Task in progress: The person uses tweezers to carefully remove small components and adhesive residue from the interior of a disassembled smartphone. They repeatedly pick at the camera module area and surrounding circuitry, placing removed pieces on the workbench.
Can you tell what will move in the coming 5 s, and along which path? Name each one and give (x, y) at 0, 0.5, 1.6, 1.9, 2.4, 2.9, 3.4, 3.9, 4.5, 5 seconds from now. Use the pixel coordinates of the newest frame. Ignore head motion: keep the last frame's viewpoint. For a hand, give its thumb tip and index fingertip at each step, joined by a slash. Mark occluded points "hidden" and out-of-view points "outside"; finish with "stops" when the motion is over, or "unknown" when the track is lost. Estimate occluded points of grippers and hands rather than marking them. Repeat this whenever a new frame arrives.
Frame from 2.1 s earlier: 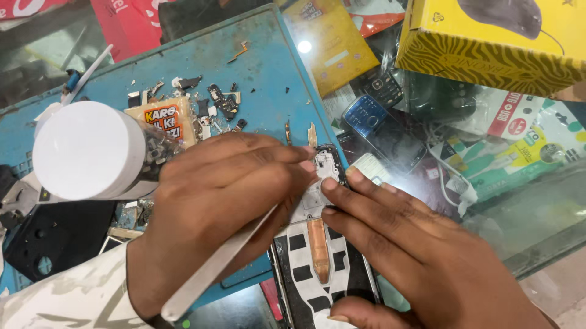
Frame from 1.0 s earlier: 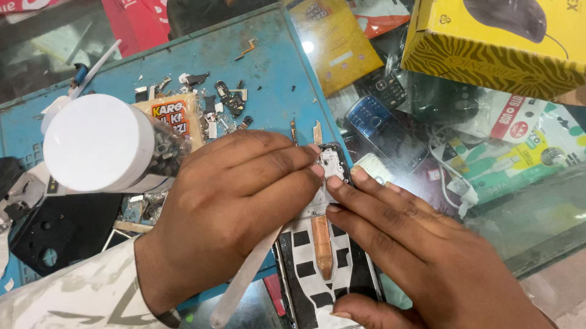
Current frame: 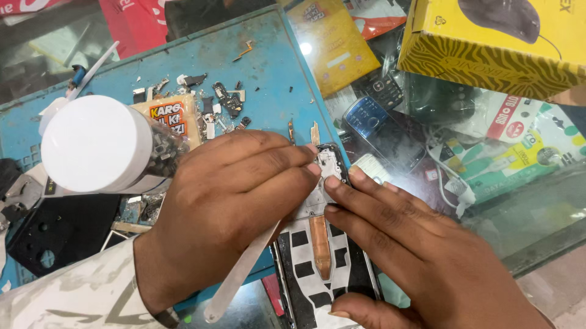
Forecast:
metal tweezers: (251, 255) (247, 245) (246, 247) (243, 256) (250, 244) (262, 274) (258, 264) (251, 264) (265, 285) (266, 284)
left hand: (309, 196)/(309, 171) (306, 199)/(310, 170) (305, 196)/(309, 166) (303, 194)/(311, 177) (304, 192)/(311, 166) (311, 202)/(306, 186) (306, 192)/(308, 173) (312, 194)/(297, 181) (311, 207)/(308, 188) (318, 200)/(307, 192)

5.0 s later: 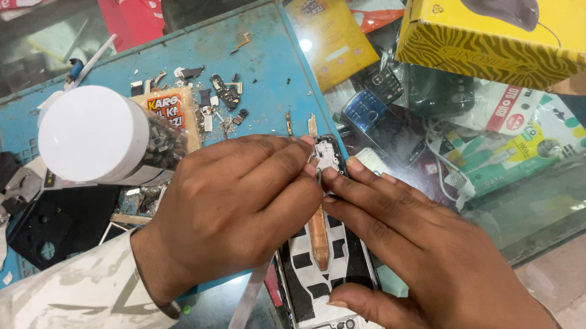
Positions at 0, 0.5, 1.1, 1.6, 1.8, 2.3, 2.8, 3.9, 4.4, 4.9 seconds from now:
metal tweezers: (260, 272) (236, 228) (262, 223) (175, 165) (182, 180) (214, 255) (217, 250) (222, 271) (246, 266) (252, 250)
disassembled smartphone frame: (319, 234) (319, 236) (319, 238) (321, 238) (320, 239) (324, 254) (326, 258) (322, 274) (325, 260) (327, 263)
left hand: (312, 190)/(302, 182) (283, 143)/(270, 138) (278, 166)/(293, 124) (292, 146)/(288, 110) (298, 150)/(288, 111) (272, 210)/(255, 189) (265, 214)/(247, 204) (273, 244)/(259, 230) (272, 240)/(261, 214) (280, 225)/(275, 200)
right hand: (333, 294)/(334, 203) (334, 295)/(335, 204) (334, 297)/(334, 204) (333, 299)/(334, 205) (332, 301)/(334, 206) outside/(336, 226) outside/(320, 235) (323, 158)/(329, 155) (372, 267)/(346, 191) outside/(342, 261)

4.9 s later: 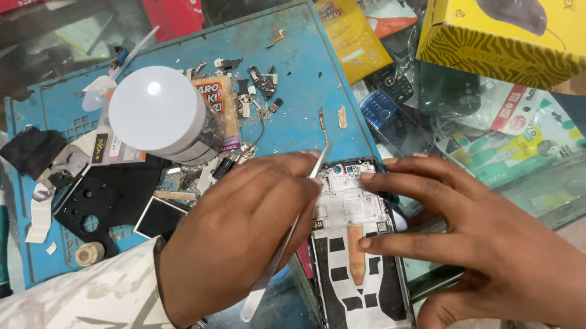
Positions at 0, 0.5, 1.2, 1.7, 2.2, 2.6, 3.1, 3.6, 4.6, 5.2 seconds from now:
metal tweezers: (289, 233) (291, 233) (288, 231) (295, 235) (318, 197) (316, 188) (323, 192) (324, 194) (330, 183) (330, 185)
left hand: (313, 211)/(313, 187) (325, 212)/(315, 192) (324, 217)/(319, 196) (311, 228)/(329, 196) (326, 216)/(325, 201) (326, 214)/(306, 207) (314, 223)/(317, 198) (321, 219)/(307, 216) (325, 220)/(303, 219) (320, 222)/(313, 209)
right hand: outside/(367, 248) outside/(371, 236) (361, 301)/(363, 195) (364, 292)/(365, 197) (365, 297)/(363, 201) stops

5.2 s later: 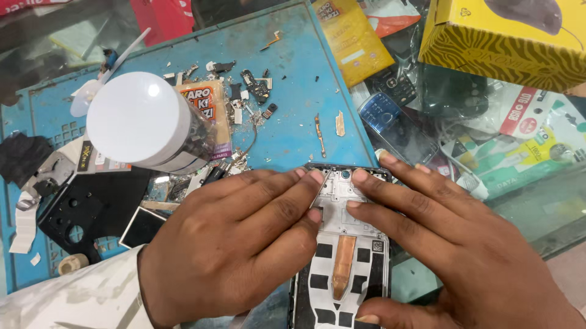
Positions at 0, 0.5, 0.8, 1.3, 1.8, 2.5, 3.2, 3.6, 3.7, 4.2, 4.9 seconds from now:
metal tweezers: (320, 192) (318, 190) (321, 194) (319, 194) (319, 191) (319, 191) (309, 199) (313, 197) (312, 197) (275, 242) (268, 258)
left hand: (309, 232)/(301, 218) (310, 231)/(300, 219) (315, 228)/(299, 222) (317, 225)/(293, 225) (317, 225)/(293, 225) (315, 222)/(298, 216) (303, 229)/(295, 214) (303, 233)/(303, 212) (305, 228)/(302, 211) (305, 211)/(285, 206) (309, 224)/(285, 214)

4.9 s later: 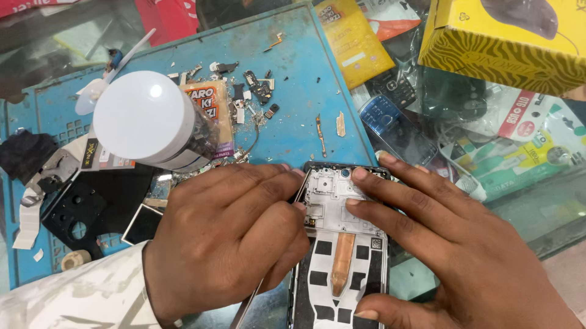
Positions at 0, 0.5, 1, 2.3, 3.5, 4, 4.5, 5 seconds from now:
metal tweezers: (270, 256) (274, 248) (274, 245) (278, 249) (273, 260) (274, 261) (308, 176) (273, 244)
left hand: (310, 222)/(287, 212) (308, 217)/(288, 211) (310, 224)/(291, 210) (311, 208)/(287, 211) (309, 227)/(306, 182) (306, 222)/(304, 185) (292, 233)/(303, 186) (310, 208)/(300, 190)

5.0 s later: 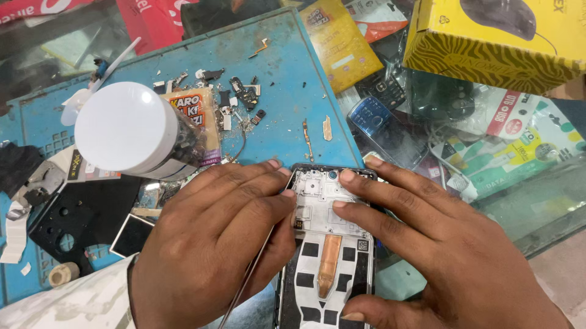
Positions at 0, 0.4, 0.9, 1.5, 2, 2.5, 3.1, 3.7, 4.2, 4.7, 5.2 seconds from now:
metal tweezers: (260, 251) (262, 253) (277, 188) (243, 244) (234, 249) (235, 249) (252, 254) (242, 254) (221, 273) (233, 285) (312, 237)
disassembled smartphone frame: (329, 254) (328, 255) (326, 256) (327, 256) (330, 258) (330, 259) (333, 249) (373, 235) (377, 248) (380, 250) (376, 244)
left hand: (297, 215)/(285, 198) (294, 221)/(287, 193) (283, 217)/(279, 189) (283, 210)/(266, 183) (282, 209)/(269, 181) (283, 207)/(270, 181) (293, 219)/(281, 197) (294, 226)/(276, 211) (292, 250)/(268, 239) (296, 261)/(275, 251) (306, 290)/(292, 268)
right hand: (347, 311)/(343, 209) (345, 312)/(343, 209) (344, 311)/(343, 209) (353, 317)/(366, 180) (367, 305)/(410, 178) (366, 301)/(406, 188) (353, 319)/(349, 209) (373, 264)/(357, 192) (349, 311)/(363, 206) (346, 304)/(341, 177) (344, 305)/(340, 177)

